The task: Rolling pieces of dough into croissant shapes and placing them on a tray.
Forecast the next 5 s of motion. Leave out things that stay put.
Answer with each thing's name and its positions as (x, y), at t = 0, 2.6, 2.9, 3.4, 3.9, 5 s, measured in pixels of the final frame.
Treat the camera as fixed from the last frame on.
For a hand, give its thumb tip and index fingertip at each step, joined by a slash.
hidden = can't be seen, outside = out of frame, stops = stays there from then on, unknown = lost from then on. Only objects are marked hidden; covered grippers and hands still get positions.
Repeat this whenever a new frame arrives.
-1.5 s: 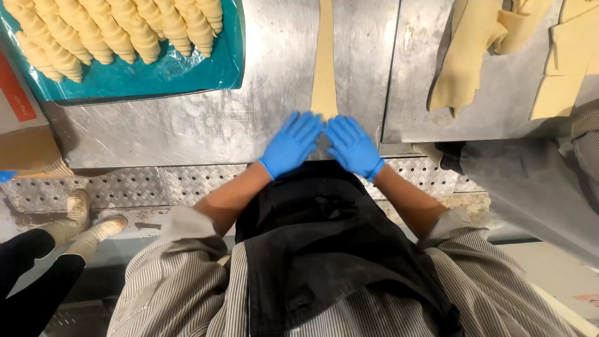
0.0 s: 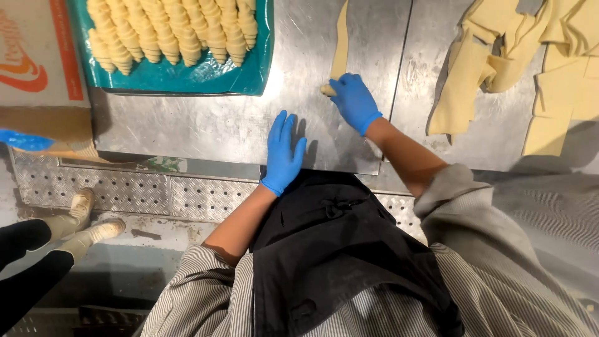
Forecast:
dough triangle rolled into a croissant: (335, 80) (475, 140) (433, 141) (389, 149) (345, 131) (163, 61)
right hand: (332, 97)/(330, 80) (471, 160)/(473, 117) (458, 174)/(453, 123) (405, 168)/(383, 118) (360, 149)/(340, 106) (315, 122)/(315, 112)

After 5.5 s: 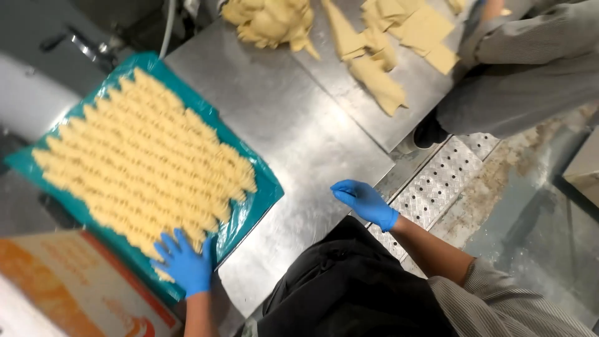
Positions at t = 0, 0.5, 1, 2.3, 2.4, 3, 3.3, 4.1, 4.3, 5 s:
dough triangle rolled into a croissant: hidden (382, 90) (371, 112) (322, 179) (317, 179) (311, 164) (320, 164) (327, 158) (327, 161) (291, 170)
long flat dough triangle: hidden hidden hidden (342, 185) (338, 184) (335, 176) (345, 174) (356, 168) (358, 170) (372, 108)
left hand: (208, 237)/(176, 226) (202, 232)/(170, 232) (231, 252)/(201, 254) (312, 182)/(310, 169) (305, 177)/(309, 167) (309, 178)/(301, 164) (311, 177)/(306, 165) (326, 175)/(320, 162) (323, 174)/(317, 159) (275, 178)/(275, 172)
right hand: (337, 193)/(334, 187) (360, 125)/(364, 115) (345, 96)/(342, 91) (329, 189)/(312, 162) (327, 188)/(312, 166) (329, 174)/(316, 164) (334, 175)/(323, 165) (337, 169)/(329, 165) (337, 164)/(329, 162) (379, 91)/(375, 93)

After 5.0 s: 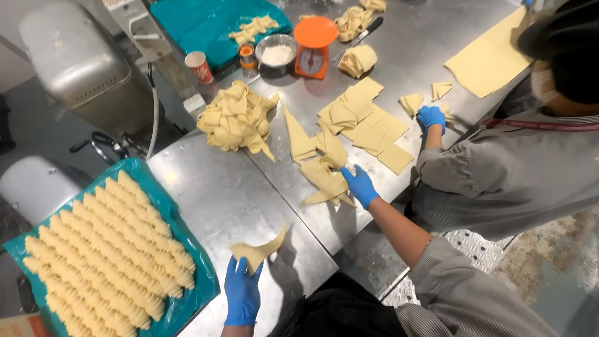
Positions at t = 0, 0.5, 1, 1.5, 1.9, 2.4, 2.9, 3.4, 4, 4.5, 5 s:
dough triangle rolled into a croissant: (256, 251) (275, 256) (290, 284) (293, 273) (285, 265) (286, 271) (285, 265) (281, 262) (280, 256) stops
long flat dough triangle: (329, 192) (345, 201) stops
left hand: (241, 260)/(244, 253) (264, 277)/(267, 262) (266, 305)/(255, 297) (334, 318)/(318, 286) (335, 320)/(315, 287) (307, 308)/(281, 287) (299, 308)/(298, 297) (293, 304)/(292, 293) (298, 298)/(288, 280) (299, 298)/(286, 279) (303, 300)/(293, 281)
right hand: (340, 176)/(338, 178) (291, 222)/(278, 225) (286, 283)/(280, 277) (278, 259)/(278, 256) (257, 233)/(258, 232) (269, 224)/(271, 220) (316, 298)/(307, 289) (311, 291)/(304, 286) (311, 307)/(298, 283) (305, 299)/(294, 275) (311, 294)/(299, 273)

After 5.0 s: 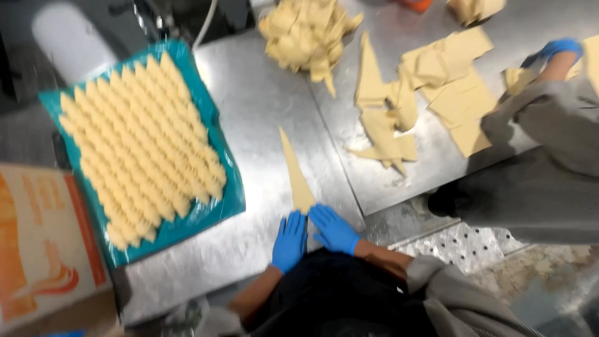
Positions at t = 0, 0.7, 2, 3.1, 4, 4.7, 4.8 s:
dough triangle rolled into a croissant: (299, 187) (293, 194) (280, 181) (275, 161) (306, 211) (309, 194) (307, 194)
left hand: (306, 234)/(303, 215) (292, 229)/(278, 212) (269, 227)/(257, 217) (241, 162)/(236, 154) (307, 252)/(304, 233) (306, 232)/(301, 212) (303, 228)/(298, 210)
right hand: (315, 232)/(311, 210) (307, 235)/(301, 213) (282, 192)/(279, 180) (274, 175)/(267, 159) (326, 245)/(316, 233) (313, 236)/(309, 215) (312, 240)/(307, 218)

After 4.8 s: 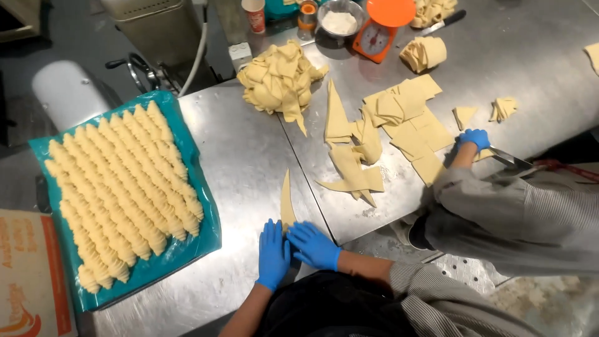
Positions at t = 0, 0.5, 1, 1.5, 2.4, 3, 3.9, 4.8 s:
dough triangle rolled into a croissant: (287, 213) (287, 209) (294, 212) (303, 222) (314, 227) (315, 224) (301, 215) (155, 266)
left hand: (287, 246)/(280, 229) (274, 235)/(265, 223) (274, 226)/(276, 226) (272, 235)/(275, 227) (274, 237)/(278, 226) (273, 234)/(275, 223) (277, 225)/(279, 218) (146, 268)/(117, 261)
right hand: (297, 257)/(290, 236) (285, 221)/(280, 212) (301, 205)/(288, 204) (311, 224)/(292, 213) (314, 231)/(296, 216) (320, 228)/(300, 212) (303, 217)/(289, 203) (159, 274)/(165, 261)

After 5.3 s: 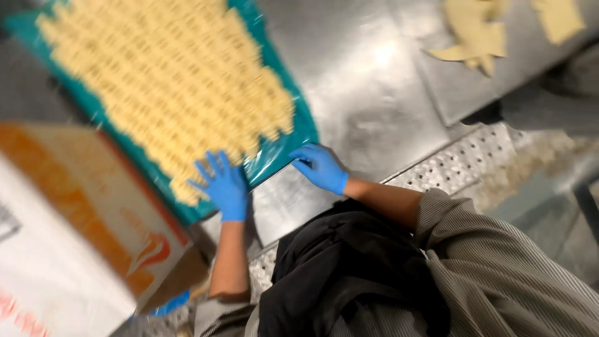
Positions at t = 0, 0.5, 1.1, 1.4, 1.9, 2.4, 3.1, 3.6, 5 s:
long flat dough triangle: (473, 47) (473, 47) (453, 88) (455, 85) (443, 115) (351, 147) (352, 147) (352, 147) (356, 133)
left hand: (238, 167)/(222, 150) (280, 154)/(253, 140) (329, 178)/(304, 166) (319, 186)/(296, 173) (328, 180)/(308, 164) (374, 186)/(363, 156) (247, 158)/(223, 155) (251, 152)/(229, 140) (390, 187)/(376, 157)
right hand: (295, 162)/(293, 156) (451, 86)/(446, 68) (438, 104)/(441, 92) (458, 97)/(459, 84) (441, 113)/(437, 109) (339, 125)/(337, 124) (379, 117)/(380, 115) (376, 121)/(375, 117) unknown

